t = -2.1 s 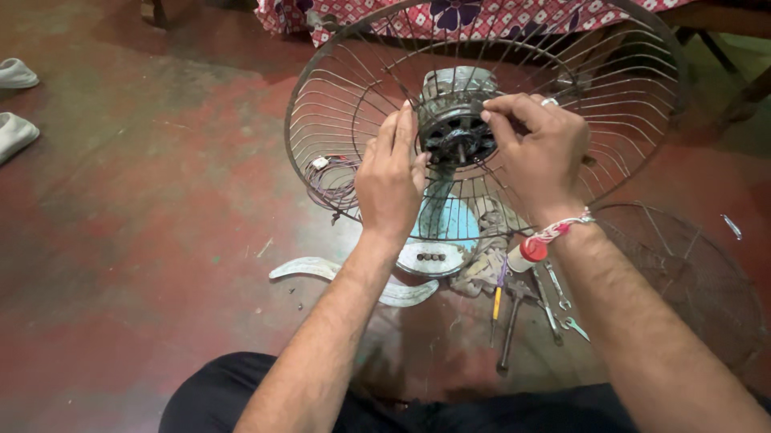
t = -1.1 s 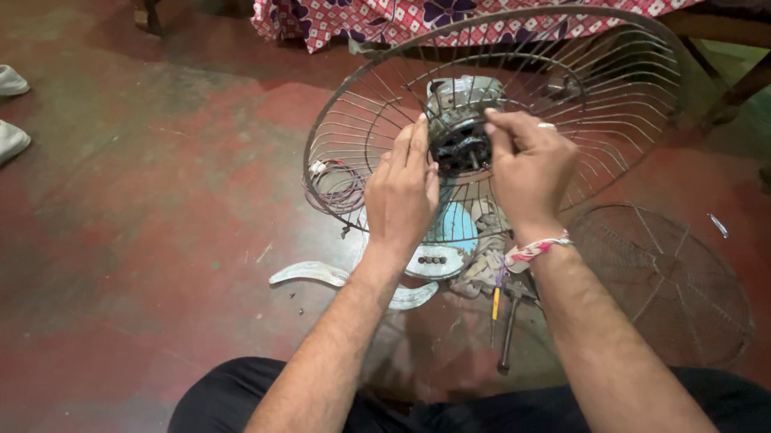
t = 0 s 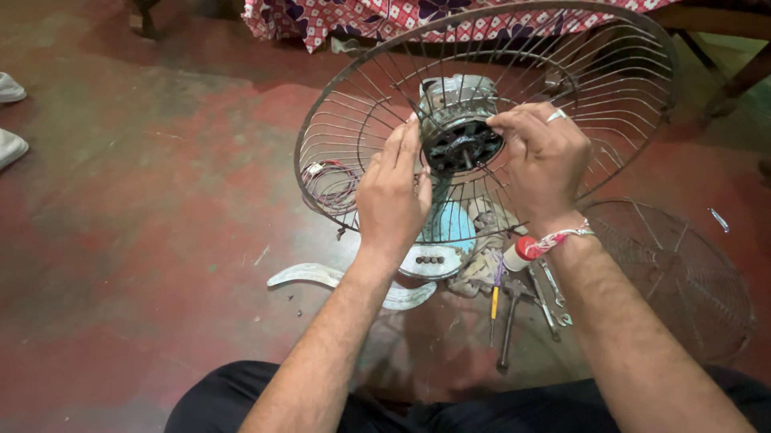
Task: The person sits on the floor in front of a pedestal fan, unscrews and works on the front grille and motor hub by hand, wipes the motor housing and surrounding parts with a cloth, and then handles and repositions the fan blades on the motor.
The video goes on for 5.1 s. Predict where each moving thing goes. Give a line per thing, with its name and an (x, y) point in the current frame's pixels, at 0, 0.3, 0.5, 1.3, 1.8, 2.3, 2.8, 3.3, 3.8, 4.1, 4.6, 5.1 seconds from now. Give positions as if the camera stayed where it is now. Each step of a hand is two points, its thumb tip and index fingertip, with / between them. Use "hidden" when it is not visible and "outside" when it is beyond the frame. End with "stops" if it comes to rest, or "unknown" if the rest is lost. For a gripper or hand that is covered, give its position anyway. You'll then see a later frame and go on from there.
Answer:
small flat grey metal strip: hidden hidden hidden hidden hidden hidden (511, 129) (520, 131) (507, 127) (482, 114) (499, 125) (490, 118)
right hand: (507, 123)/(493, 119) (501, 125)/(495, 119) (496, 121)/(486, 116) (520, 123)/(509, 122) (498, 117)/(498, 119) (501, 127)/(503, 106) (498, 129)/(506, 132) (501, 125)/(512, 120) (496, 119)/(505, 119) (483, 113)/(490, 122) (488, 116)/(500, 122) (489, 117)/(500, 118)

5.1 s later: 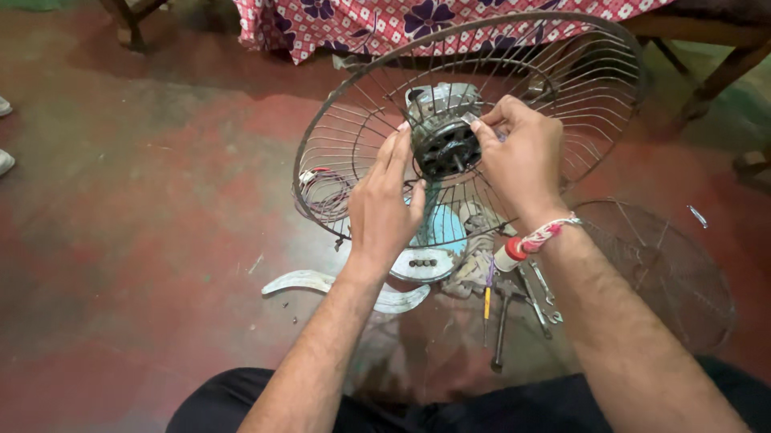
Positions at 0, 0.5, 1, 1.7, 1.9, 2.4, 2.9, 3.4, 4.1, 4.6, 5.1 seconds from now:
right hand: (475, 123)/(486, 123) (472, 123)/(480, 135) (478, 127)/(487, 135) (473, 127)/(479, 142) (470, 125)/(475, 134) (463, 130)/(471, 138) (478, 127)/(483, 136) (475, 132)/(482, 141) (476, 132)/(485, 142) (474, 125)/(483, 133) (490, 128)/(501, 134)

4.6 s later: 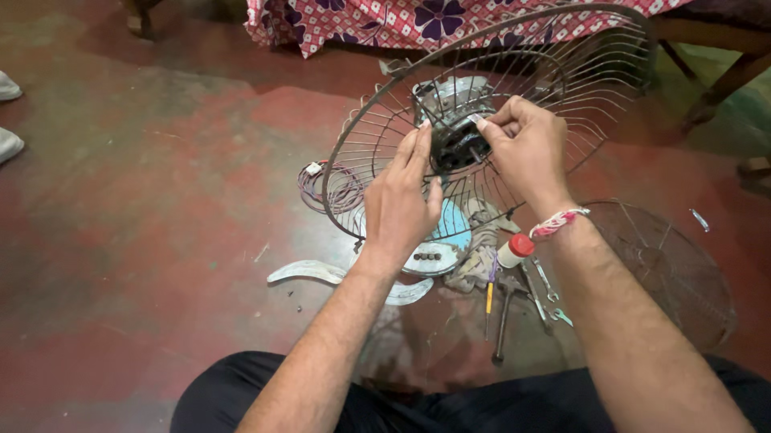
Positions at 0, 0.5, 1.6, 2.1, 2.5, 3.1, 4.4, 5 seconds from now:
small flat grey metal strip: (479, 121) (495, 120) (501, 124) (487, 141) (491, 125) (476, 128) (466, 139) hidden
left hand: (434, 184)/(425, 120) (433, 183)/(423, 120) (436, 182)/(430, 118) (434, 185)/(429, 119) (433, 184)/(427, 122) (427, 183)/(424, 122) (429, 183)/(425, 122) (415, 183)/(429, 123)
right hand: (483, 121)/(492, 129) (498, 124)/(509, 131) (495, 119)/(503, 127) (477, 144)/(490, 136) (493, 128)/(503, 109) (474, 128)/(471, 122) (461, 140)/(466, 140) (454, 149)/(455, 145)

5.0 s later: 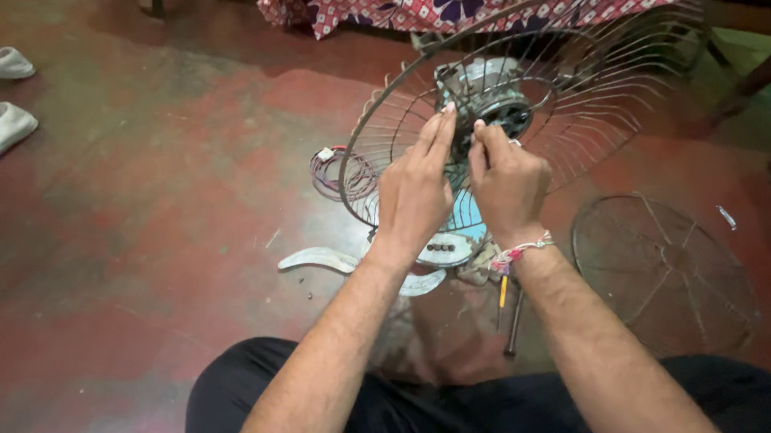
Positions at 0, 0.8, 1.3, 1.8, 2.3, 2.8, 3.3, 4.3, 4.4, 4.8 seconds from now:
small flat grey metal strip: hidden hidden hidden hidden hidden (509, 126) (522, 109) (522, 108) (515, 111) (505, 115)
left hand: (431, 172)/(449, 110) (441, 159)/(447, 119) (425, 169)/(433, 116) (427, 169)/(440, 115) (428, 169)/(440, 120) (432, 173)/(434, 117) (432, 175)/(428, 115) stops
right hand: (473, 137)/(475, 134) (473, 138)/(475, 138) (463, 155)/(458, 147) (464, 156)/(468, 155) (470, 162)/(462, 154) (513, 141)/(519, 131) (517, 116)/(518, 112) (518, 117)/(518, 110) (512, 121)/(513, 112) (505, 127)/(509, 117)

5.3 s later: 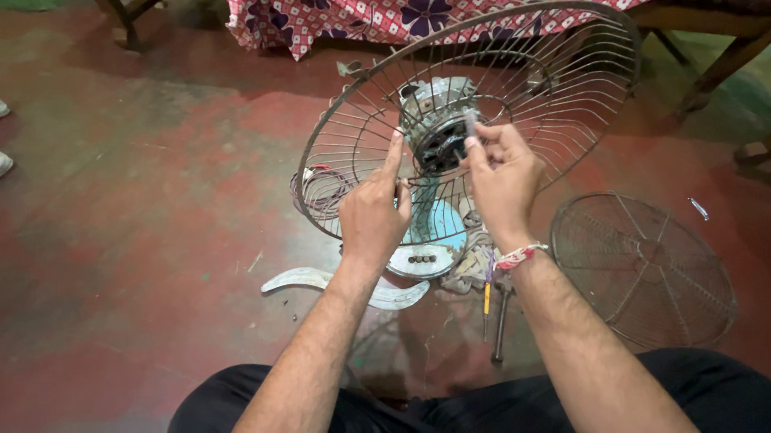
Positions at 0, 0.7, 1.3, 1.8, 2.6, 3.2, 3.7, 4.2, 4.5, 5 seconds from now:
small flat grey metal strip: (472, 130) (447, 137) (464, 126) (473, 113) (479, 115) (480, 115) (451, 134) (479, 151) (484, 174) (450, 189)
left hand: (403, 186)/(397, 129) (407, 187)/(400, 131) (409, 185)/(406, 129) (410, 186)/(405, 130) (406, 186)/(403, 131) (408, 189)/(399, 132) (404, 192)/(396, 133) (400, 189)/(400, 134) (410, 196)/(410, 167) (403, 203)/(402, 178)
right hand: (472, 141)/(474, 134) (446, 145)/(449, 134) (461, 153)/(470, 128) (487, 141)/(477, 114) (490, 126)/(477, 112) (492, 135)/(482, 113) (463, 157)/(455, 135) (479, 171)/(486, 142) (491, 192)/(489, 163) (460, 202)/(455, 183)

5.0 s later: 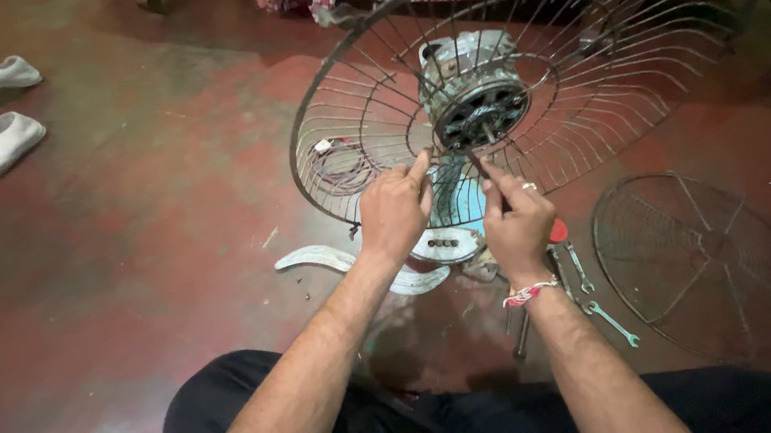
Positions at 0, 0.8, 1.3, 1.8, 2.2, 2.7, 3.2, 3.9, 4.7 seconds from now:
small flat grey metal strip: (478, 167) (468, 165) (464, 164) (466, 164) (463, 158) (457, 159) (454, 156) (457, 160) (464, 193)
left hand: (425, 182)/(426, 154) (428, 175)/(424, 155) (427, 175)/(428, 153) (430, 175)/(430, 156) (431, 175)/(432, 154) (432, 175)/(431, 154) (429, 174)/(430, 152) (435, 168)/(433, 158) (436, 161)/(431, 154)
right hand: (488, 182)/(484, 161) (467, 184)/(474, 159) (462, 187)/(466, 160) (473, 188)/(475, 158) (466, 174)/(471, 150) (460, 169)/(459, 178) (455, 171)/(453, 184) (459, 172)/(452, 179) (465, 182)/(465, 173)

